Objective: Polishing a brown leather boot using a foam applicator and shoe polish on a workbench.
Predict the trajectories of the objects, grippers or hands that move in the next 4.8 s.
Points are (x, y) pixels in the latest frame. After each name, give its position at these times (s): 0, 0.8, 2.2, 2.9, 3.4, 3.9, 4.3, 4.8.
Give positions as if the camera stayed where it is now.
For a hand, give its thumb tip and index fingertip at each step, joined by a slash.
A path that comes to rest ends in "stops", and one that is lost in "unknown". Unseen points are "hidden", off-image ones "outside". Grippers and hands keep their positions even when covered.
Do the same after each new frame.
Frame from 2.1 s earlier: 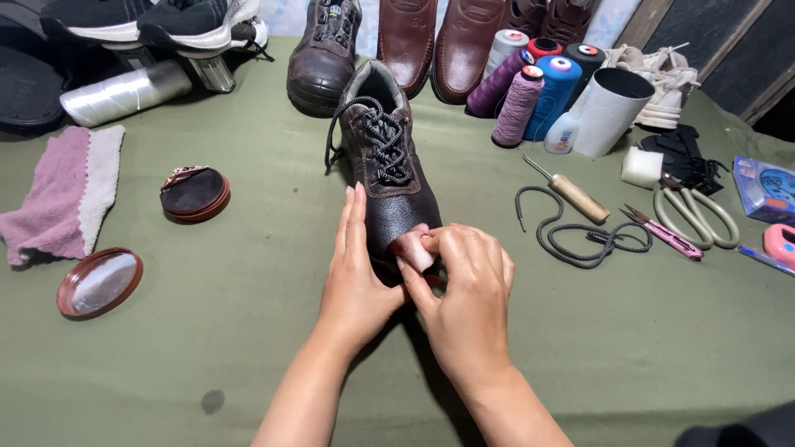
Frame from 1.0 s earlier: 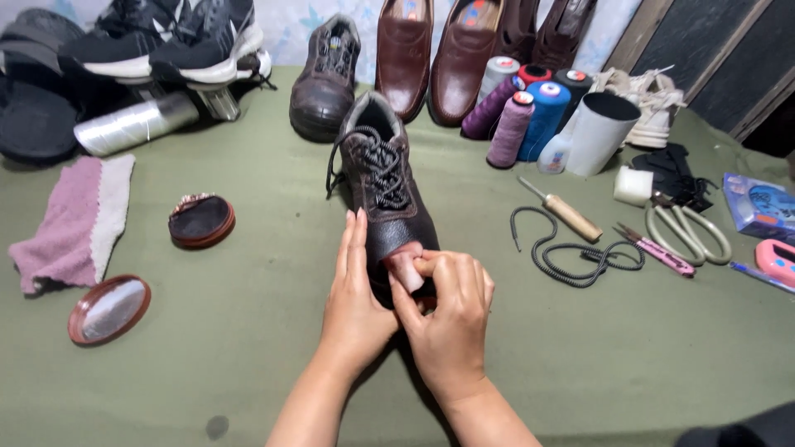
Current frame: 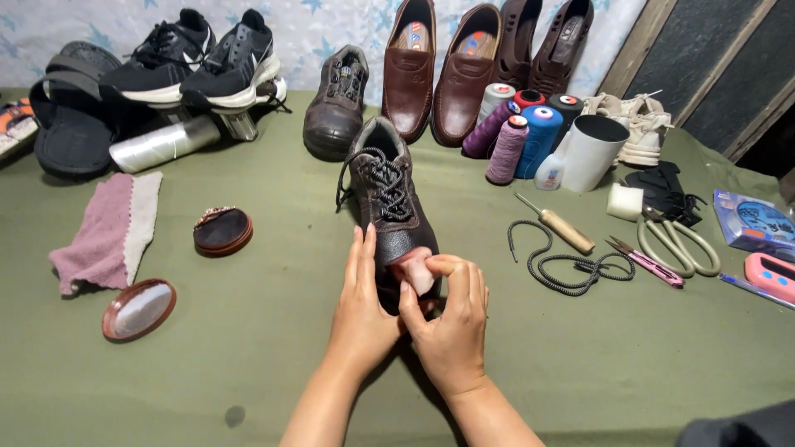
polish-stained foam applicator: (415, 271) (440, 261) (455, 262) (378, 307) (346, 319) (346, 323) (350, 325) (362, 324)
open round shoe polish tin: (222, 231) (222, 231) (339, 284) (320, 320) (320, 328) (322, 329) (332, 331) (348, 330)
left hand: (416, 296)/(371, 227) (426, 306)/(361, 229) (312, 302)/(301, 244) (250, 301)/(346, 275) (255, 282)/(352, 286) (261, 286)/(353, 283) (275, 290)/(357, 283) (297, 296)/(376, 281)
right hand: (410, 286)/(429, 272) (438, 277)/(465, 259) (463, 274)/(477, 249) (398, 323)/(407, 270) (349, 345)/(379, 304) (354, 343)/(372, 315) (350, 339)/(370, 329) (356, 331)/(371, 343)

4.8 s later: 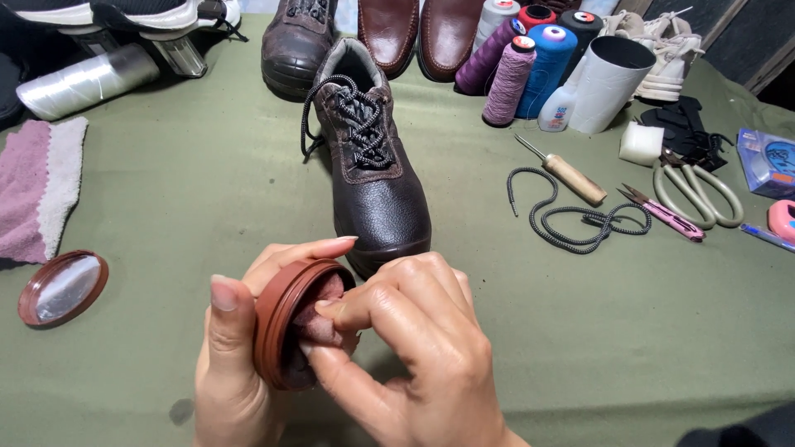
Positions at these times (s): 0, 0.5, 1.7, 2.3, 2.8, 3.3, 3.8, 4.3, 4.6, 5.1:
polish-stained foam applicator: (322, 313) (323, 310) (288, 325) (315, 320) (317, 335) (437, 255) (489, 232) (500, 229) (486, 239) (537, 219)
open round shoe polish tin: (302, 323) (302, 319) (283, 336) (298, 335) (305, 340) (259, 294) (187, 148) (189, 180) stops
left hand: (219, 282)/(345, 249) (219, 271)/(343, 247) (196, 268)/(314, 252) (227, 276)/(326, 257) (246, 273)/(353, 270) (190, 251)/(270, 247) (170, 133)/(137, 147) (233, 181)/(167, 153) (412, 236)/(331, 203) (410, 247)/(310, 197)
right hand: (314, 321)/(334, 338) (324, 326)/(325, 331) (293, 362)/(297, 355) (316, 340)/(337, 321) (293, 359)/(312, 318) (447, 260)/(467, 232) (506, 234)/(514, 230) (507, 230)/(527, 209) (488, 236)/(506, 212) (547, 216)/(562, 198)

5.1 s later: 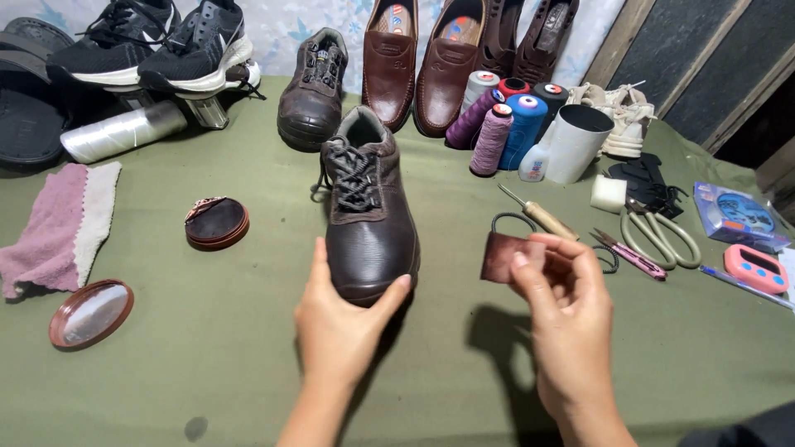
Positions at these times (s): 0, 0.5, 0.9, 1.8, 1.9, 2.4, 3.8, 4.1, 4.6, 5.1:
dark brown lace-up leather boot: (368, 209) (404, 280) (408, 279) (413, 256) (411, 253) (414, 257) (399, 247) (389, 234) (403, 232) (396, 235)
polish-stained foam applicator: (512, 260) (478, 274) (421, 300) (355, 303) (391, 281) (349, 310) (428, 211) (416, 190) (346, 238) (481, 194)
left hand: (405, 283)/(318, 239) (332, 295)/(312, 258) (344, 292)/(335, 271) (304, 241)/(327, 264) (304, 243)/(328, 264) (305, 246)/(327, 267) (300, 219)/(320, 246) (302, 240)/(303, 232) (301, 243)/(308, 238) (300, 242)/(309, 237)
right hand: (520, 257)/(532, 243) (487, 270)/(495, 248) (408, 310)/(422, 280) (347, 308)/(355, 273) (383, 295)/(386, 257) (336, 319)/(344, 286) (414, 224)/(421, 192) (402, 201)/(418, 178) (324, 251)/(340, 222) (456, 193)/(476, 179)

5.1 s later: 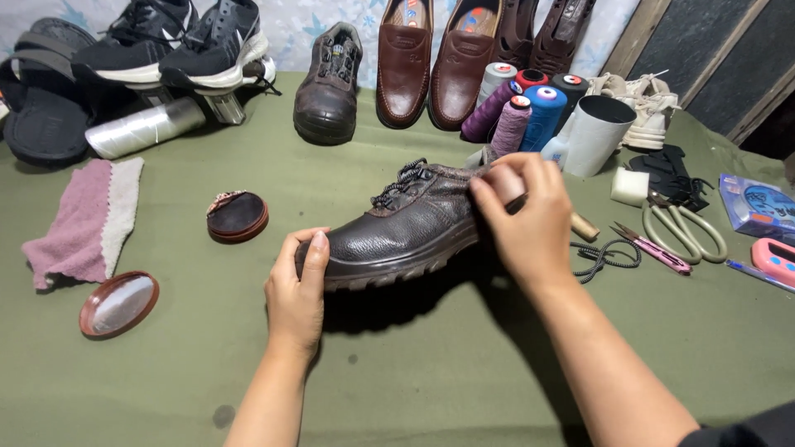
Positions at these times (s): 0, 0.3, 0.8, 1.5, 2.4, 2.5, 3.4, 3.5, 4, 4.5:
dark brown lace-up leather boot: (416, 226) (415, 224) (417, 225) (412, 222) (412, 224) (411, 222) (429, 276) (429, 275) (433, 188) (431, 231)
polish-stained foam applicator: (502, 185) (429, 200) (400, 216) (527, 170) (454, 166) (463, 159) (561, 233) (555, 237) (543, 208) (533, 238)
left hand: (321, 233)/(328, 229) (319, 232)/(328, 229) (321, 235)/(330, 233) (318, 235)/(329, 233) (319, 235)/(329, 233) (320, 235)/(328, 233) (373, 337)/(350, 273) (372, 337)/(353, 275) (369, 272)/(342, 190) (384, 294)/(349, 220)
right hand: (476, 184)/(496, 169) (406, 200)/(426, 187) (378, 226)/(392, 198) (503, 158)/(525, 160) (424, 164)/(449, 149) (433, 157)/(457, 146) (576, 197)/(543, 205) (565, 204)/(547, 200) (548, 178)/(537, 172) (532, 211)/(560, 177)

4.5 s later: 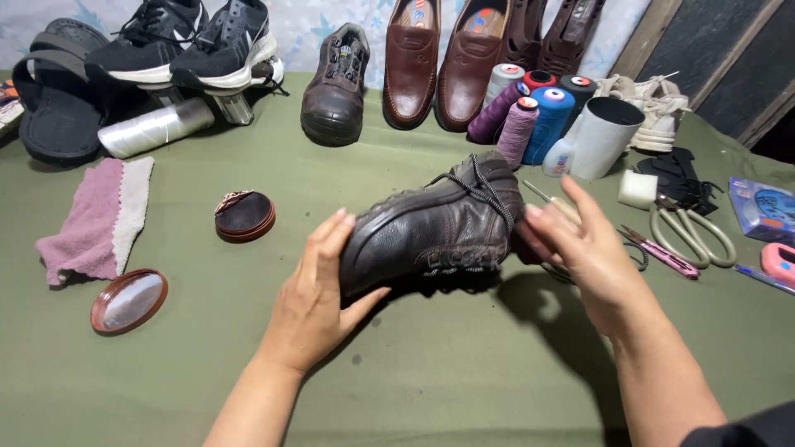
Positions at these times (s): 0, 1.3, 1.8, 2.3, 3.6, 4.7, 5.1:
polish-stained foam applicator: (534, 240) (424, 274) (511, 188) (404, 251) (372, 249) (381, 234) hidden
left hand: (386, 294)/(352, 220) (384, 291)/(347, 223) (384, 290)/(346, 223) (376, 294)/(346, 223) (376, 292)/(344, 227) (374, 295)/(336, 231) (374, 290)/(334, 229)
right hand: (533, 213)/(562, 180) (403, 279)/(411, 244) (492, 188)/(507, 167) (375, 259)/(386, 208) (347, 259)/(362, 211) (364, 231)/(385, 221) (413, 196)/(433, 198)

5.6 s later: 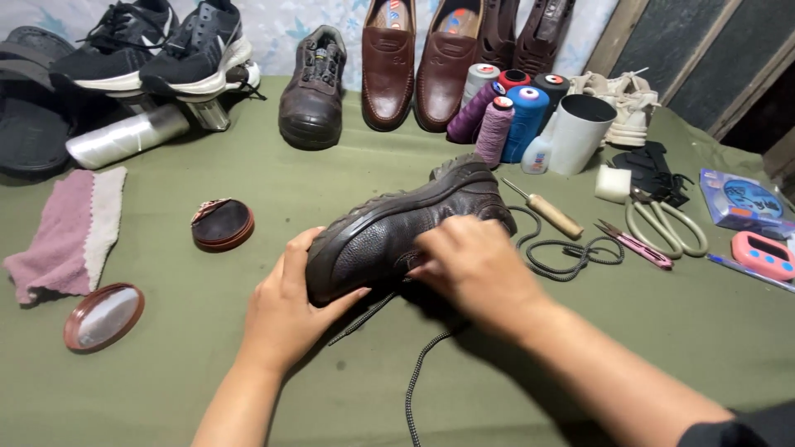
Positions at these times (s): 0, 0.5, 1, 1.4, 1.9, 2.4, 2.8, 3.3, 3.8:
polish-stained foam applicator: hidden hidden (331, 236) (509, 167) (388, 239) (498, 205) (334, 245) (388, 210) (542, 237)
right hand: (413, 272)/(425, 249) (419, 184)/(445, 180) (317, 241)/(334, 219) (486, 170)/(509, 160) (363, 231)/(389, 222) (481, 208)/(495, 194) (308, 239)/(333, 230) (364, 211)/(384, 201) (526, 219)/(532, 232)

